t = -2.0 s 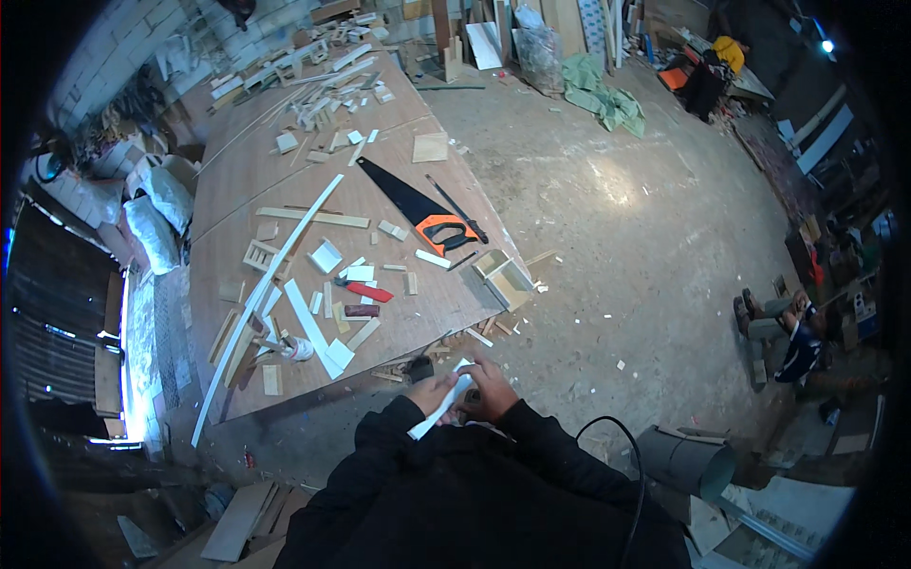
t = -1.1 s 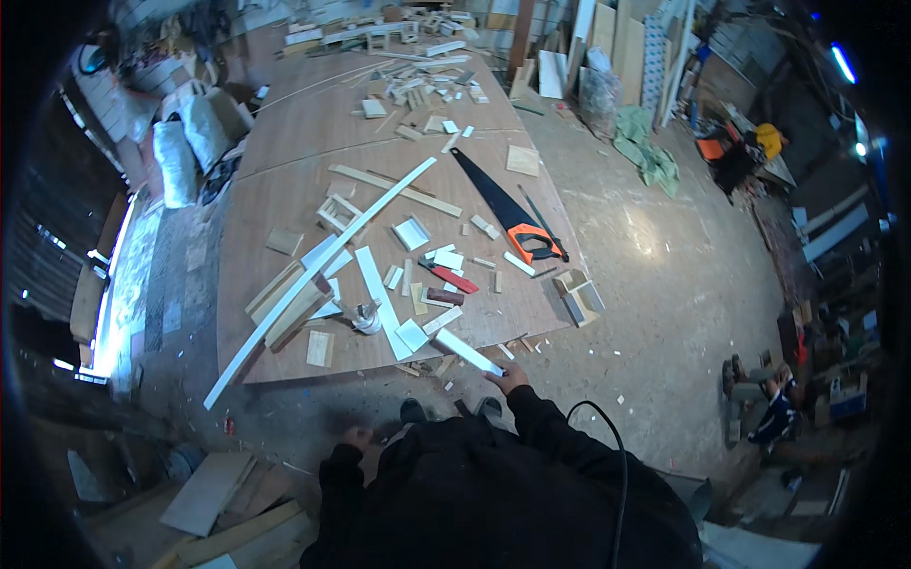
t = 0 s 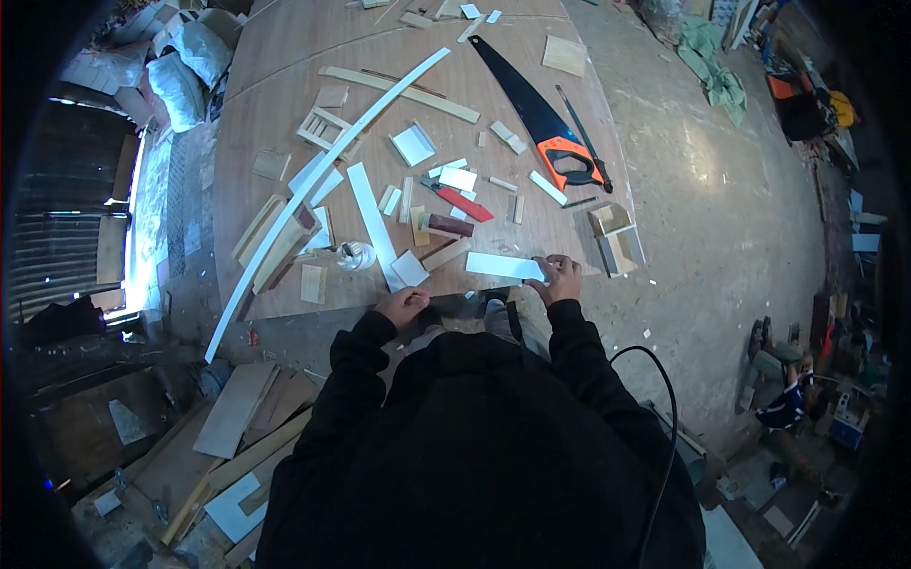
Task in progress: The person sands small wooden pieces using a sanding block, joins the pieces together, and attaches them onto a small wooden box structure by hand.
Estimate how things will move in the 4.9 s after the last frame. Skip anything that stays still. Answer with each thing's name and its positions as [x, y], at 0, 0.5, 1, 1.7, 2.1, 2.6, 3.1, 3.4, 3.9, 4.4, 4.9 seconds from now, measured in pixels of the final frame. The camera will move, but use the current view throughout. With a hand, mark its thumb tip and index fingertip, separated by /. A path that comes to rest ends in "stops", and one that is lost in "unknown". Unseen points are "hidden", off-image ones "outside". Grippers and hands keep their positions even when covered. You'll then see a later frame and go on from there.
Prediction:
small flat wooden piece: [518, 209] [518, 209] [502, 217] [552, 210] [559, 218] [569, 245] [560, 248] [561, 241] [575, 194] [591, 189] [592, 180]
left hand: [425, 300]/[425, 297] [407, 319]/[410, 315] [392, 327]/[398, 327] [433, 265]/[437, 265] [451, 272]/[455, 271] [544, 260]/[545, 237] [555, 261]/[547, 240] [547, 261]/[539, 248] [571, 203]/[566, 199] [590, 202]/[585, 196] [591, 199]/[587, 197]
right hand: [531, 283]/[539, 260] [517, 244]/[516, 217] [489, 229]/[494, 212] [551, 225]/[548, 226] [567, 230]/[568, 231] [576, 253]/[572, 236] [574, 260]/[567, 236] [572, 256]/[564, 236] [635, 294]/[635, 284] [626, 330]/[626, 322] [621, 325]/[618, 320]

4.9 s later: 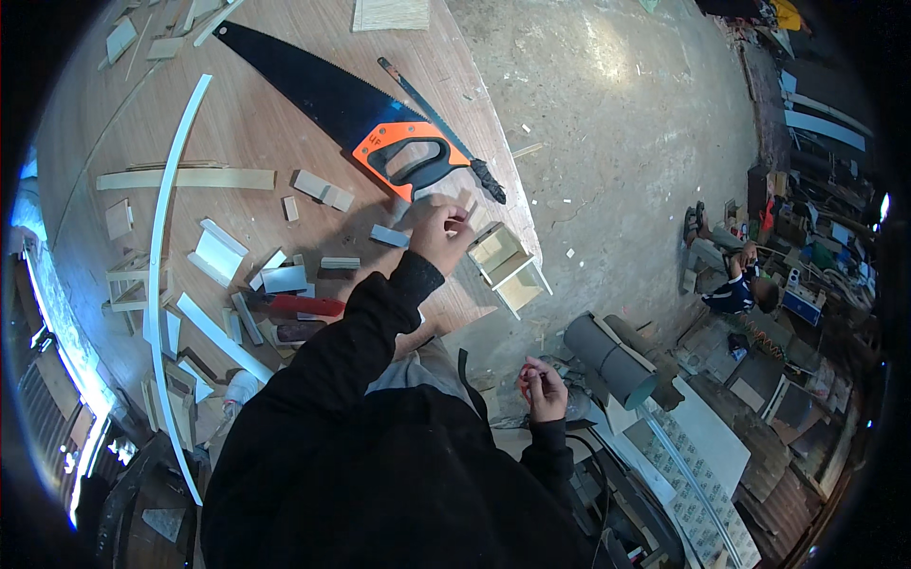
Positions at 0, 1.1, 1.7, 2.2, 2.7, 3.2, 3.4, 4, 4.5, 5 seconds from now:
small flat wooden piece: [465, 203] [483, 224] [488, 227] [486, 229] [486, 229] [486, 229] [488, 229] [484, 235] stops
right hand: [531, 371]/[528, 360] [527, 365]/[524, 355] [523, 369]/[522, 358] [523, 371]/[522, 359] [522, 372]/[520, 359] [524, 373]/[523, 360] [525, 372]/[524, 360] [534, 367]/[531, 356] [536, 350]/[534, 337] [530, 332]/[526, 317]

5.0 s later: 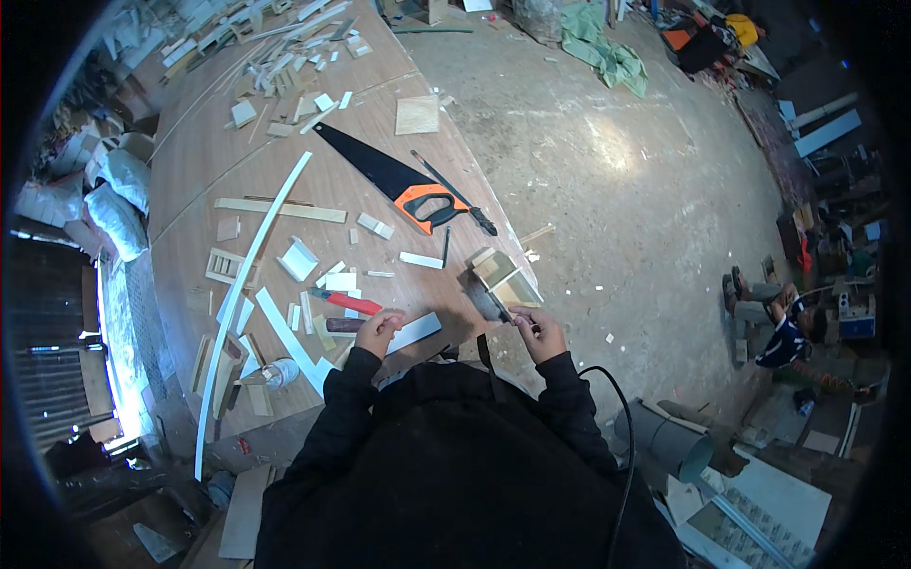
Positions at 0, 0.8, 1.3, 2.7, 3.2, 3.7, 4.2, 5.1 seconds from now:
left hand: [395, 321]/[400, 317] [403, 347]/[409, 333] [371, 351]/[417, 398] [446, 376]/[440, 331] [400, 383]/[401, 341] [413, 397]/[416, 366] [409, 401]/[417, 368] [406, 390]/[412, 361]
right hand: [518, 320]/[515, 310] [441, 346]/[425, 320] [401, 426]/[375, 383] [385, 359]/[386, 358] [362, 371]/[355, 357] [368, 376]/[367, 364] [373, 380]/[375, 372] [363, 370]/[366, 361]

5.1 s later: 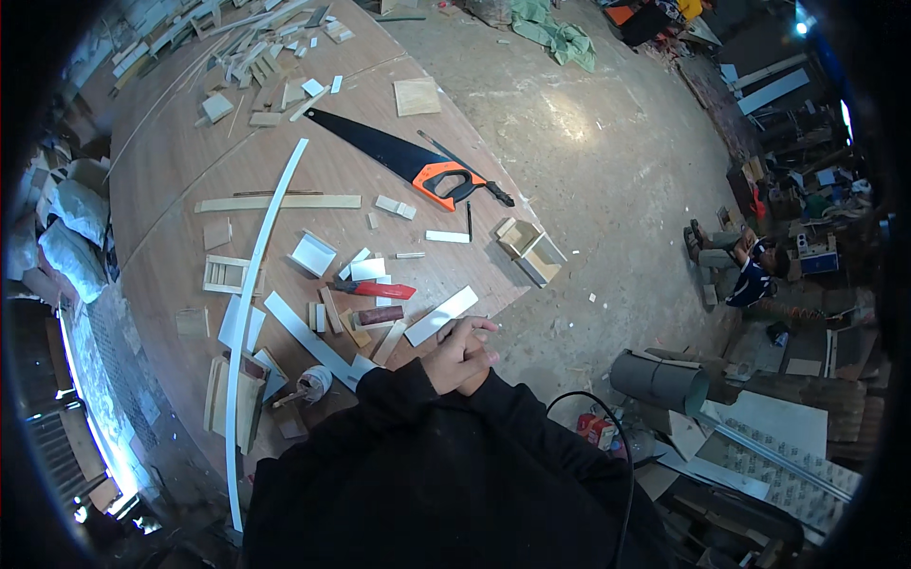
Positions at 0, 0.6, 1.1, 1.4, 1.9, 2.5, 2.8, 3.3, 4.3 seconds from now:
small flat wooden piece: [505, 226] [505, 226] [505, 226] [505, 226] [505, 226] [505, 226] [505, 226] [505, 226] [481, 245]
short white wooden stick: [447, 236] [447, 236] [447, 236] [447, 236] [447, 236] [450, 240] [449, 236] [483, 238] [428, 299]
left hand: [494, 356]/[490, 328] [483, 351]/[479, 323] [462, 351]/[463, 327] [397, 324]/[399, 308] [399, 294]/[401, 284] [428, 254]/[433, 238] [429, 251]/[431, 239] [468, 256]/[463, 255] [423, 318]/[420, 315]
right hand: [433, 352]/[433, 342] [427, 347]/[428, 338] [419, 349]/[413, 330] [475, 325]/[466, 302] [509, 335]/[503, 327] [585, 314]/[579, 307] [600, 283]/[593, 277] [543, 223]/[535, 219] [481, 246]/[482, 231]

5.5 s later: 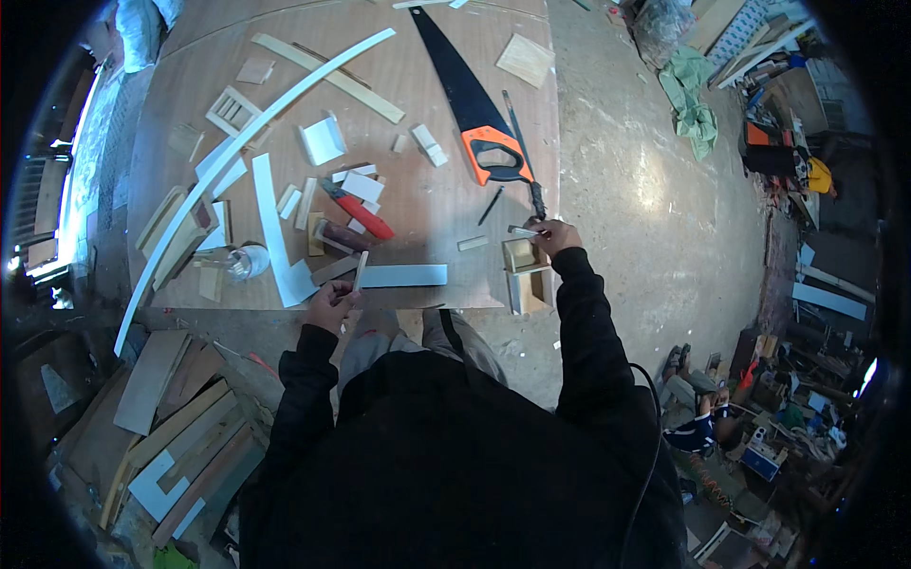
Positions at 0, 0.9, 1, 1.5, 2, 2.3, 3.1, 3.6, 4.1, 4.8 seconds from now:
small thin wooden piece: [524, 232] [519, 233] [518, 232] [515, 230] [437, 197] [387, 178] [413, 197] [517, 241] [522, 281] [275, 381]
short white wooden stick: [359, 275] [394, 284] [394, 283] [386, 295] [369, 303] [333, 314] [341, 280] [436, 236] [420, 249] hidden
left hand: [355, 292]/[351, 288] [385, 304]/[382, 301] [386, 304]/[382, 300] [384, 307]/[378, 304] [362, 305]/[361, 302] [328, 325]/[329, 322] [330, 290]/[329, 285] [401, 247]/[402, 234] [506, 289]/[503, 275] [293, 374]/[292, 359]
right hand: [535, 237]/[533, 229] [524, 234]/[519, 229] [520, 233]/[517, 229] [522, 227]/[517, 220] [445, 226]/[440, 218] [403, 191]/[388, 174] [426, 209]/[430, 202] [515, 255]/[503, 254] [517, 281]/[506, 288] [343, 257]/[338, 231]

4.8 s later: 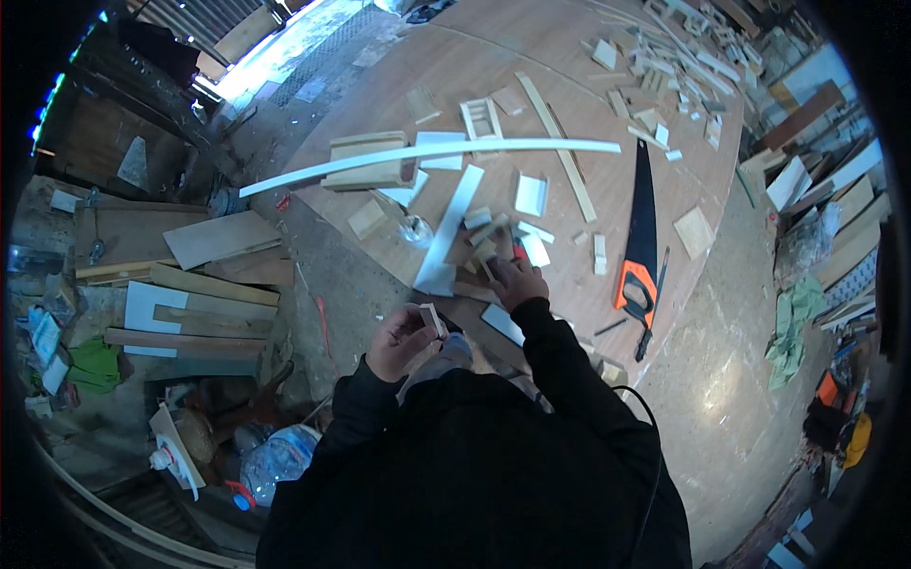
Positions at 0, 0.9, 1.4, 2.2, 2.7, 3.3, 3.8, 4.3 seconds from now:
small thin wooden piece: [433, 321] [364, 239] [390, 250] [430, 294] [459, 326] [442, 326] [456, 339] [470, 337]
maroon sanding block: [494, 270] [502, 257] [423, 239] [463, 343] [515, 281] [493, 315] [461, 312] [513, 285]
left hand: [427, 330]/[434, 321] [357, 240]/[369, 246] [381, 248]/[398, 259] [459, 300]/[478, 309] [455, 301]/[467, 328] [462, 344]/[457, 323] [458, 341]/[460, 330] [472, 346]/[472, 331]
right hand: [493, 286]/[503, 265] [511, 245]/[500, 242] [405, 253]/[423, 215] [465, 361]/[468, 325] [500, 309]/[505, 276] [484, 336]/[491, 283] [481, 322]/[470, 266] [500, 322]/[508, 278]

